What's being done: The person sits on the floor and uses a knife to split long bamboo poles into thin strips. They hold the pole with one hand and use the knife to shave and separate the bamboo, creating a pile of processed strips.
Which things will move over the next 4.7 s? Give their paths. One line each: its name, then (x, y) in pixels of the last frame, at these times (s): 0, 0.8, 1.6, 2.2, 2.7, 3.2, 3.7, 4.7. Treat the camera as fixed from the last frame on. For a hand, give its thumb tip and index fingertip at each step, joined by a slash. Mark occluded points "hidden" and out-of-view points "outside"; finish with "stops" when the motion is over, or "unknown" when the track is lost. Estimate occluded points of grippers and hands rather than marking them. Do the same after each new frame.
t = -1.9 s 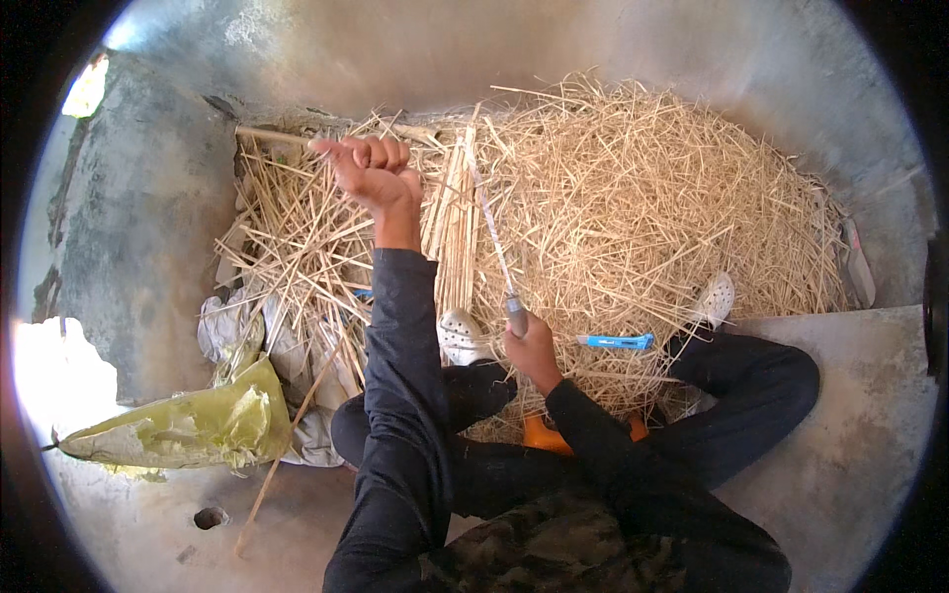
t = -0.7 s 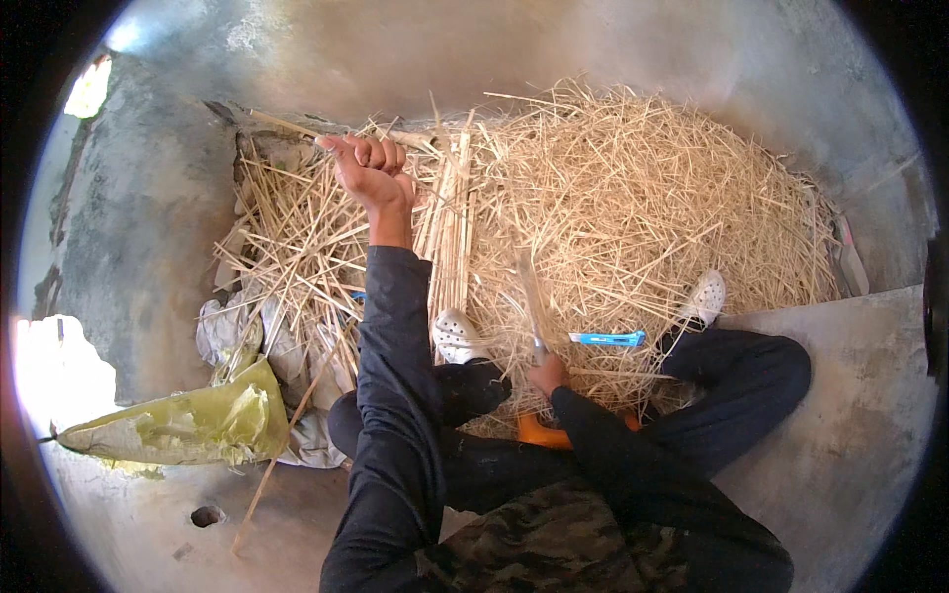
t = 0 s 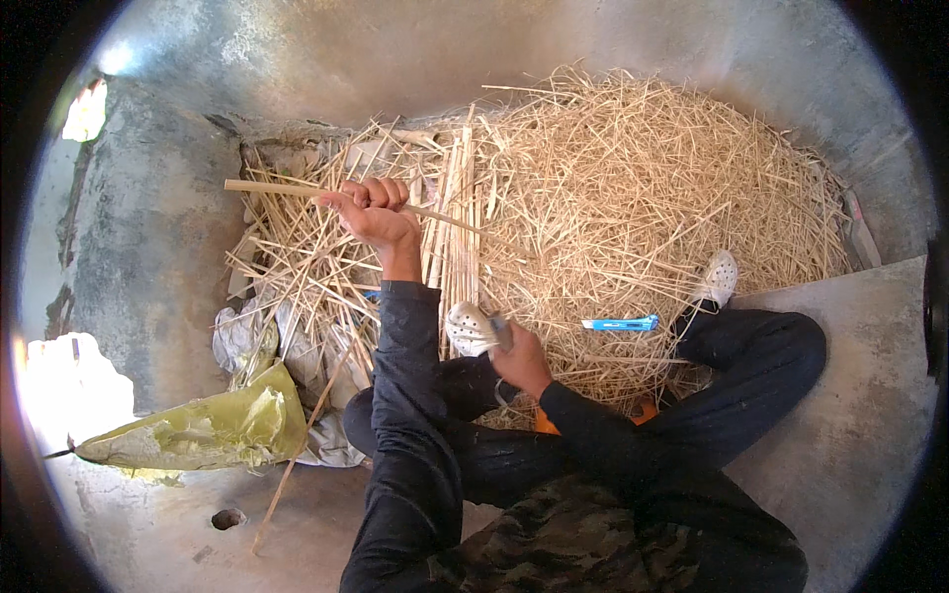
long thin bamboo strip: (385, 203) (399, 189) (415, 173) (417, 180) (408, 190) (412, 178) (422, 180) (440, 161)
large knife with wooden handle: (491, 311) (487, 282) (502, 275) (526, 301) (536, 318) (523, 292) (522, 301) (551, 286)
left hand: (311, 203)/(361, 207) (319, 180)/(370, 189) (341, 155)/(387, 170) (344, 154)/(399, 161) (332, 181)/(393, 166) (338, 154)/(398, 156) (356, 152)/(414, 160) (381, 130)/(442, 142)
right hand: (498, 346)/(501, 326) (502, 339)/(507, 325) (522, 343)/(528, 332) (529, 346)/(535, 338) (535, 347)/(540, 348) (523, 347)/(529, 343) (513, 345)/(516, 344) (542, 319)/(544, 322)

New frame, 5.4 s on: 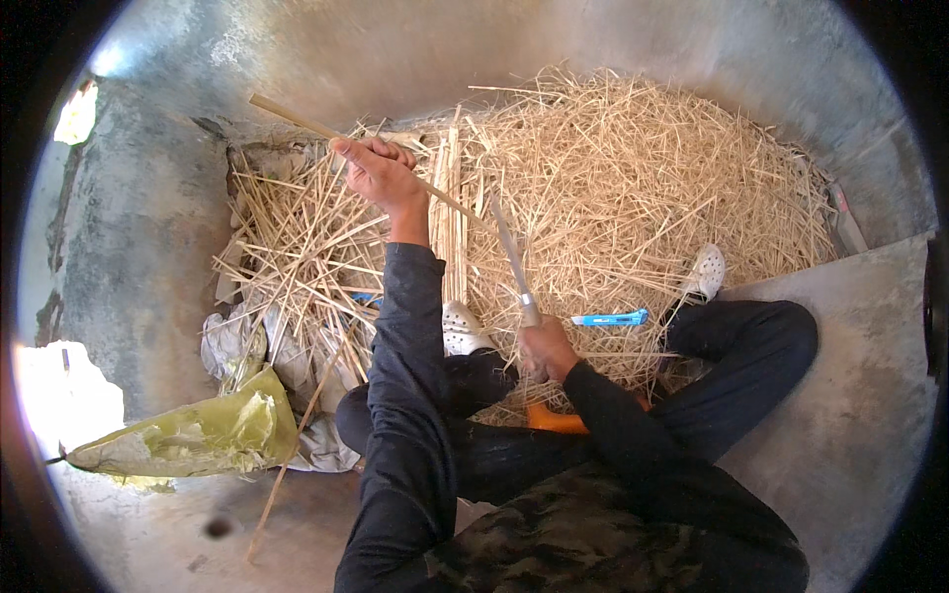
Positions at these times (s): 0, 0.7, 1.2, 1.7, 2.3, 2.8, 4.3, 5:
long thin bamboo strip: (400, 170) (397, 192) (398, 186) (414, 189) (425, 180) (416, 189) (405, 196) (400, 199)
large knife with wooden handle: (517, 274) (464, 267) (475, 288) (484, 280) (519, 319) (472, 250) (482, 283) (521, 301)
left hand: (331, 147)/(379, 161) (310, 187)/(360, 193) (321, 179)/(369, 188) (344, 174)/(390, 190) (357, 162)/(402, 179) (336, 187)/(388, 189) (325, 196)/(377, 200) (318, 198)/(368, 202)
right hand: (519, 333)/(523, 337) (495, 326)/(500, 315) (484, 329)/(491, 310) (510, 353)/(517, 341) (526, 362)/(532, 351) (499, 333)/(510, 324) (510, 349)/(513, 322) (518, 345)/(520, 336)

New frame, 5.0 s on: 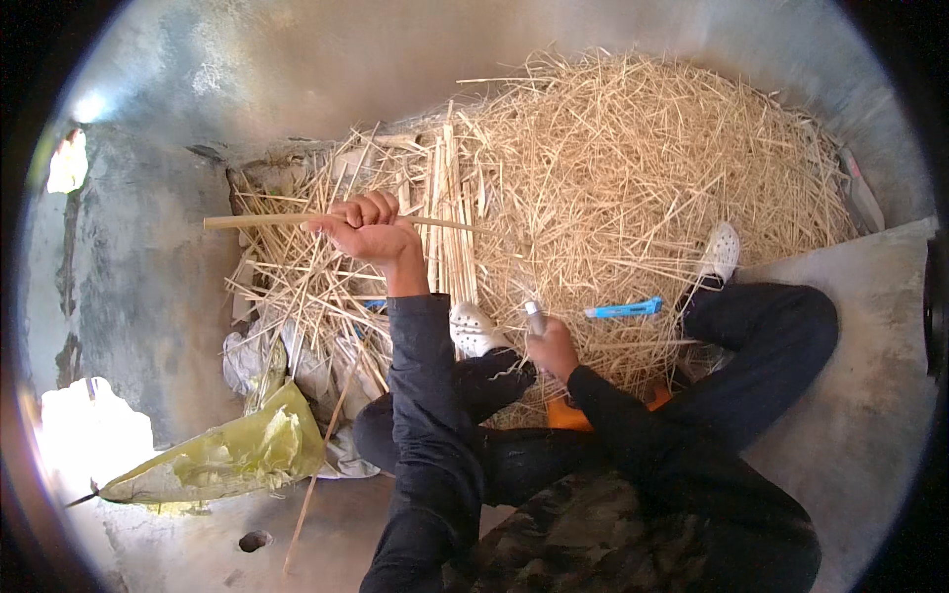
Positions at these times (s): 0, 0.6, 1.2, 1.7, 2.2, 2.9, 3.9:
long thin bamboo strip: (385, 219) (395, 196) (382, 208) (377, 204) (221, 261) (216, 225) (320, 297)
large knife with wooden handle: (529, 299) (509, 272) (543, 295) (538, 303) (560, 298) (631, 207) (596, 246)
left hand: (303, 231)/(355, 226) (315, 201)/(368, 201) (301, 208)/(354, 207) (307, 206)/(355, 212) (72, 374)/(110, 336) (102, 474)/(116, 471) (227, 328)/(279, 296)
right hand: (530, 344)/(532, 335) (531, 335)/(539, 328) (543, 342)/(553, 337) (539, 346)/(547, 339) (567, 339)/(570, 339) (653, 257)/(661, 249) (608, 331)/(609, 321)

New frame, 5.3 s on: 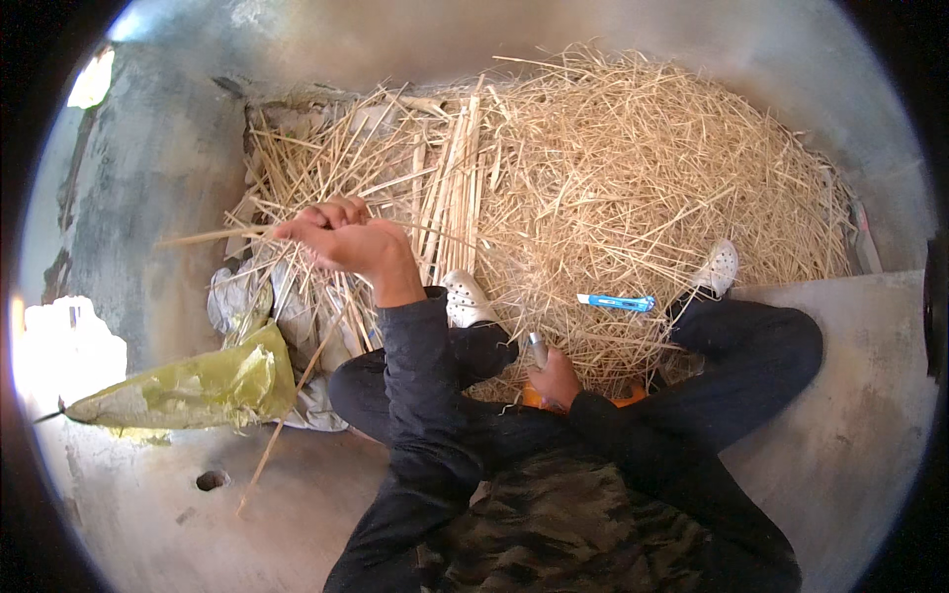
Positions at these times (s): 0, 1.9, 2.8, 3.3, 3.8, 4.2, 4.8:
long thin bamboo strip: (363, 225) (393, 209) (418, 184) (406, 184) (398, 199) (387, 219) (386, 204)
large knife with wooden handle: (534, 335) (506, 281) (484, 256) (489, 271) (465, 258) (479, 282) (488, 303)
left hand: (269, 239)/(320, 222) (318, 228)/(382, 220) (368, 193)/(418, 187) (350, 190)/(400, 191) (335, 209)/(384, 198) (339, 226)/(383, 220) (341, 203)/(383, 205)
right hand: (523, 368)/(533, 354) (528, 369)/(537, 355) (497, 319)/(509, 322) (494, 309)/(500, 315) (485, 315)/(493, 315) (509, 342)/(517, 334) (495, 335)/(505, 333)

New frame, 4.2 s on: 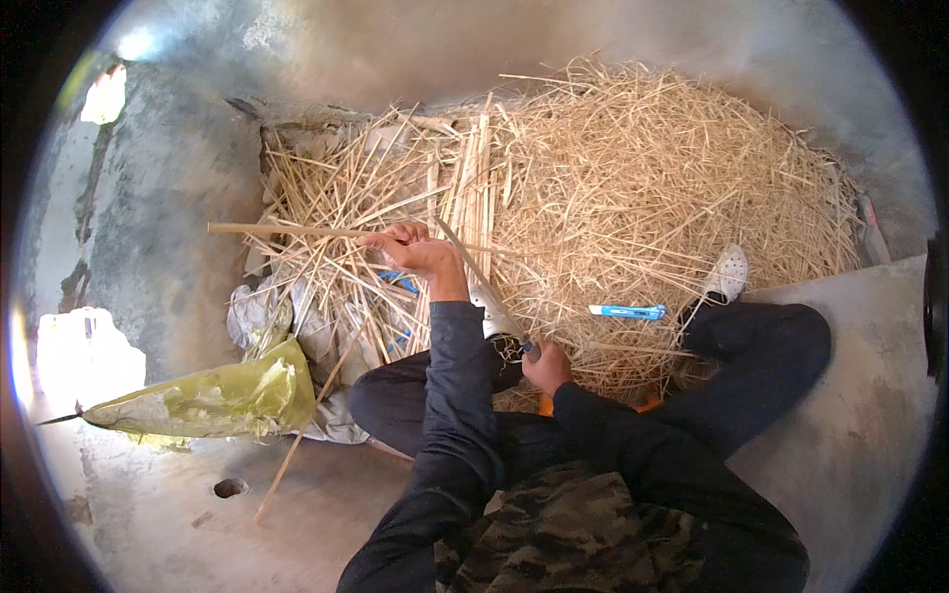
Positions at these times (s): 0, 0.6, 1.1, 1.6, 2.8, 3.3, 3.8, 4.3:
long thin bamboo strip: (400, 237) (399, 223) (417, 212) (414, 211) (75, 320) (109, 247) (344, 87) (365, 39)
large knife with wooden handle: (492, 296) (504, 319) (536, 296) (535, 311) (651, 299) (899, 461) stops
left hand: (355, 245)/(397, 239) (356, 223)/(396, 224) (370, 215)/(405, 211) (362, 209)/(402, 209) unknown
right hand: (524, 354)/(531, 346) (509, 347)/(519, 345) (529, 327)/(534, 334) (535, 342)/(542, 347) (626, 268)/(637, 265) (685, 183)/(693, 164) (703, 184)/(713, 165) (750, 174)/(745, 176)

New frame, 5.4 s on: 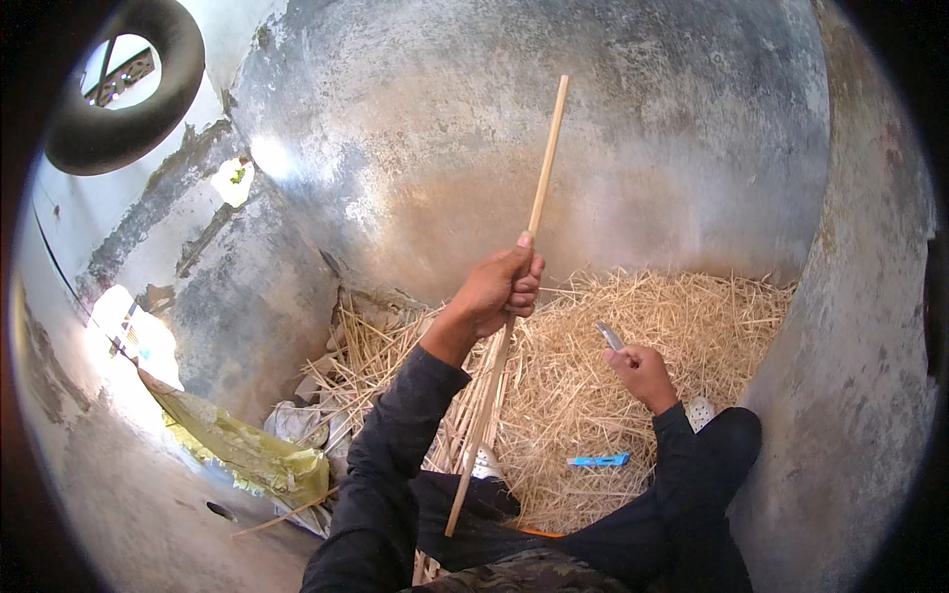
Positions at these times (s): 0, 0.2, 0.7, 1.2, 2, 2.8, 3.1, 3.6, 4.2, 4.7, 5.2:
long thin bamboo strip: (516, 296) (542, 322) (593, 350) (573, 353) (494, 342) (493, 364) (497, 360) (530, 383) (529, 387) (536, 392) (549, 456)
blue utility knife: (599, 460) (599, 460) (599, 460) (599, 460) (590, 450) (521, 377) (509, 400) (558, 355) (533, 422) (550, 394) (670, 278)
left hand: (525, 236)/(529, 272) (559, 253)/(567, 280) (572, 327)/(588, 340) (530, 432)/(542, 437) (475, 418)/(493, 414) (481, 429)/(496, 415) (486, 428)/(502, 414) (523, 443)/(524, 427) (508, 463)/(509, 449) (509, 477)/(509, 458) (489, 541)/(496, 521)
right hand: (605, 360)/(613, 369) (562, 400)/(559, 402) (568, 383)/(560, 399) (597, 356)/(589, 377) (598, 462)/(605, 456) (539, 387)/(549, 382) (518, 412)/(552, 400) (555, 373)/(600, 371) (531, 434)/(575, 416) (548, 398)/(588, 389) (656, 274)/(691, 298)

